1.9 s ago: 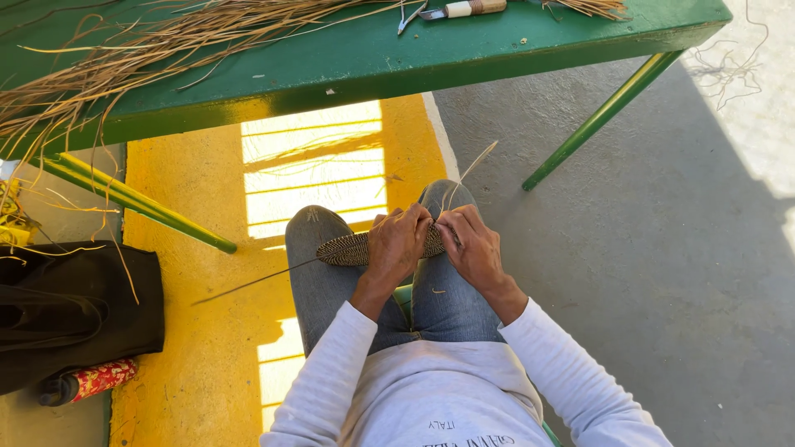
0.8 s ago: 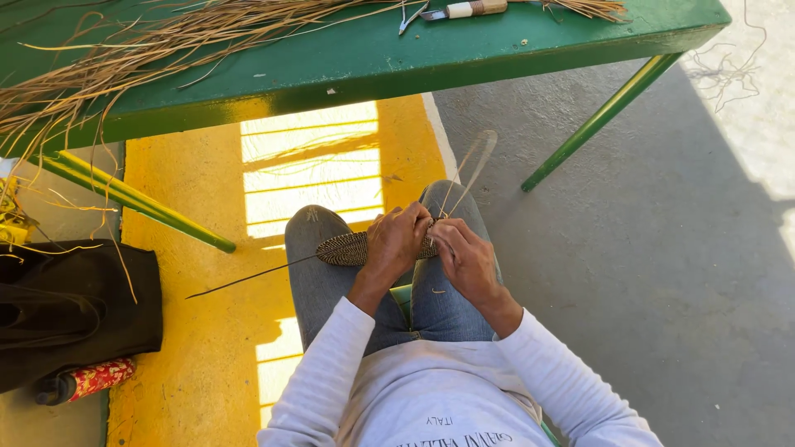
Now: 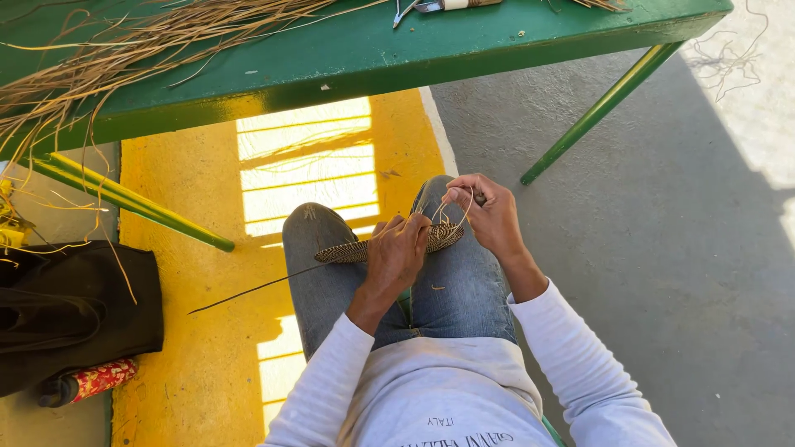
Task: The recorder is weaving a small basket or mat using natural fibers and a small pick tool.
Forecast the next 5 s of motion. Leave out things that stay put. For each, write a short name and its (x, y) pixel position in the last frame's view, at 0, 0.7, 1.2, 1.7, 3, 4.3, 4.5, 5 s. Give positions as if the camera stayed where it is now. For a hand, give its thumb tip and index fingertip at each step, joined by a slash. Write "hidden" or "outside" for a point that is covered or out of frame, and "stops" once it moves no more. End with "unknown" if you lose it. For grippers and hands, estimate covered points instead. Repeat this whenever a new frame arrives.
small dark-handled pick tool: (477, 197) (468, 209) (473, 207) (467, 215) (470, 221) (457, 247) (466, 241) (485, 269)
thin pale weaving fiber strand: (466, 211) (466, 224) (468, 222) (453, 210) (430, 194) (483, 157) (477, 149) (479, 180)
left hand: (429, 227)/(426, 225) (430, 231)/(427, 228) (431, 232)/(428, 229) (433, 230)/(431, 224) (430, 225)/(442, 213) stops
right hand: (451, 191)/(450, 185) (442, 209)/(441, 208) (448, 207)/(447, 205) (448, 210)/(446, 195) (454, 209)/(453, 204) (436, 240)/(436, 222) (447, 227)/(445, 222) (457, 252)/(457, 246)

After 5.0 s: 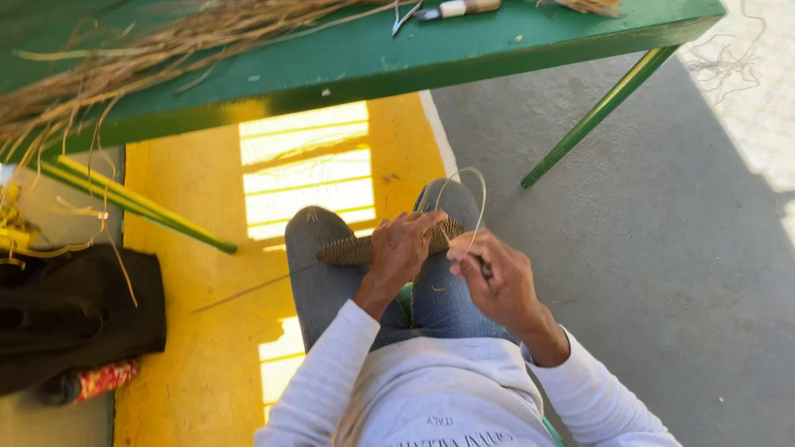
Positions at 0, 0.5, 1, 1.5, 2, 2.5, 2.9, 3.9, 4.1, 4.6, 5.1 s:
small dark-handled pick tool: (484, 268) (455, 242) (534, 278) (455, 205) (464, 204) (460, 215) (463, 227) (459, 239) (481, 226) (484, 228) (468, 240)
thin pale weaving fiber strand: (479, 180) (489, 148) (464, 244) (420, 216) (461, 207) (450, 212) (441, 197) (435, 193) (461, 174) (481, 164) (452, 154)
left hand: (435, 225)/(443, 209) (428, 216)/(426, 212) (429, 213)/(423, 212) (426, 223)/(422, 213) (429, 226)/(425, 223) (433, 225)/(427, 220) (431, 222)/(426, 222) (430, 221)/(434, 211) (428, 218)/(434, 208) (432, 221)/(435, 211) (429, 220)/(431, 215)
right hand: (457, 251)/(457, 246) (438, 235)/(437, 218) (495, 257)/(494, 255) (435, 200)/(430, 191) (438, 203)/(437, 201) (438, 204)/(434, 202) (445, 221)/(448, 214) (442, 231)/(440, 223) (449, 224)/(449, 212) (456, 219)/(454, 213) (446, 229)/(445, 212)

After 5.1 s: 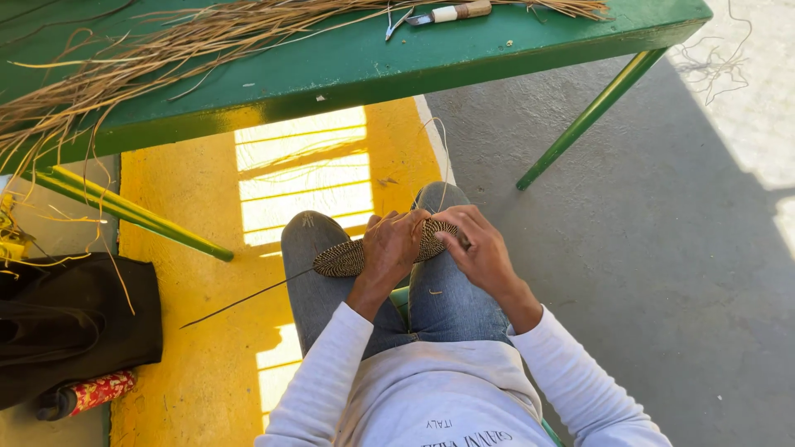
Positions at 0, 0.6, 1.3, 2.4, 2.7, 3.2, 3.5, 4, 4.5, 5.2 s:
oval woven basket base: (383, 250) (378, 248) (382, 247) (383, 251) (382, 252) (383, 252) (385, 252) (379, 265) (378, 265) (380, 255)
small dark-handled pick tool: (462, 240) (446, 216) hidden (449, 206) (447, 209) (448, 214) (492, 203) (471, 255) (473, 254) (460, 235)
thin pale weaving fiber strand: (445, 155) (429, 184) (431, 196) (441, 202) (446, 212) (439, 219) (437, 202) (458, 255) (454, 255) (444, 232)
left hand: (424, 220)/(426, 216) (423, 220)/(424, 214) (417, 213)/(425, 207) (421, 231)/(420, 218) (418, 233)/(416, 219) (419, 234)/(415, 224) (418, 236)/(414, 230) (401, 273)/(400, 258) (391, 249)/(398, 238) (421, 246)/(422, 236)
right hand: (440, 229)/(439, 213) (431, 210)/(430, 204) (430, 224)/(433, 210) (426, 204)/(424, 202) (422, 212)/(423, 210) (423, 221)/(424, 219) (461, 199)/(461, 186) (449, 252)/(439, 245) (449, 257)/(434, 252) (442, 243)/(439, 225)

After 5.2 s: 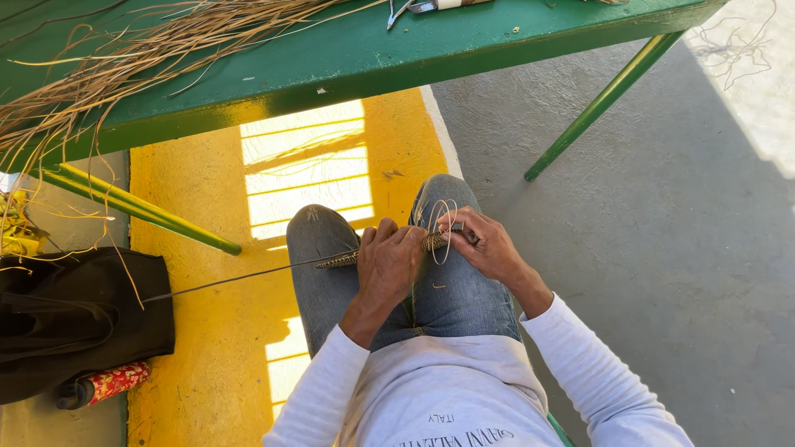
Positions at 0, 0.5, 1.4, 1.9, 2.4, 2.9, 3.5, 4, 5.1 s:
small dark-handled pick tool: (463, 232) (457, 209) (470, 234) (476, 229) (459, 241) (441, 203) (443, 234) (451, 251) (445, 205)
thin pale weaving fiber strand: (447, 230) (448, 216) (450, 190) (469, 164) (446, 169) (426, 157) (439, 193) (424, 201) (470, 207)
left hand: (424, 243)/(425, 233) (422, 238)/(424, 230) (416, 229)/(427, 211) (419, 231)/(429, 212) (418, 229)/(426, 217) (417, 234)/(425, 209) (415, 221)/(425, 210) (415, 221)/(423, 208) (416, 233)/(423, 207)
right hand: (445, 240)/(443, 222) (435, 213)/(441, 213) (439, 227)/(440, 221) (448, 216)/(436, 205) (435, 235)/(430, 218) (424, 203)/(423, 200) (427, 227)/(429, 218) (428, 236)/(425, 216) (426, 202)/(423, 201)

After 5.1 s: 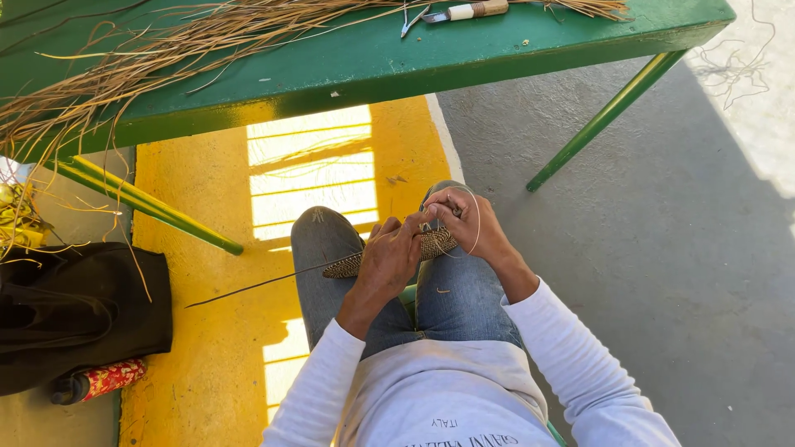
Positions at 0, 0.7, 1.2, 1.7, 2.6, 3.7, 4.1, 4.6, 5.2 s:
small dark-handled pick tool: (451, 211) (450, 220) (473, 247) (483, 265) (460, 237) (480, 243) (475, 244) (483, 230) (453, 223)
thin pale weaving fiber strand: (476, 214) (471, 223) (473, 235) (478, 260) (455, 217) (475, 181) (461, 188) (421, 170) (451, 162)
left hand: (421, 238)/(429, 212) (423, 238)/(424, 227) (424, 255)/(419, 247) (427, 259)/(418, 254) (430, 243)/(428, 237) (427, 230)/(435, 218) (429, 235)/(434, 221) (431, 232)/(430, 222) (424, 230)/(422, 225)
right hand: (432, 207)/(429, 206) (429, 221)/(427, 220) (456, 249)/(449, 234) (456, 262)/(443, 255) (442, 233)/(444, 230) (451, 231)/(451, 223) (449, 231)/(442, 223) (457, 222)/(451, 208) (436, 216)/(439, 213)

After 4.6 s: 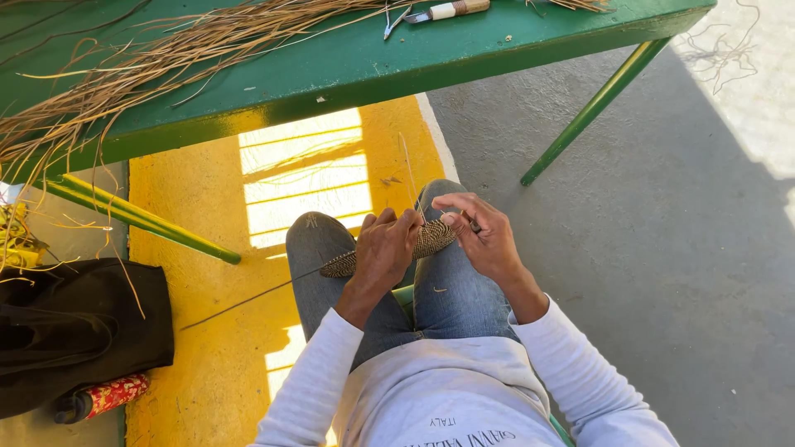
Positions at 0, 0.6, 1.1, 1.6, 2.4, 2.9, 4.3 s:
small dark-handled pick tool: (472, 225) (442, 219) (441, 230) (440, 241) (561, 221) (437, 207) (437, 213)
thin pale weaving fiber strand: (409, 168) (438, 159) (421, 200) (430, 220) (444, 252) (451, 221) (452, 229)
left hand: (421, 229)/(420, 219) (414, 227)/(412, 223) (410, 224)/(421, 213) (411, 223)/(418, 211) (412, 232)/(422, 215) (413, 239)/(418, 213) (410, 247)/(406, 242)
right hand: (446, 218)/(440, 204) (426, 213)/(429, 209) (430, 215)/(430, 205) (422, 233)/(425, 225) (510, 198)/(518, 178) (414, 205)/(413, 202) (415, 218)/(414, 213)

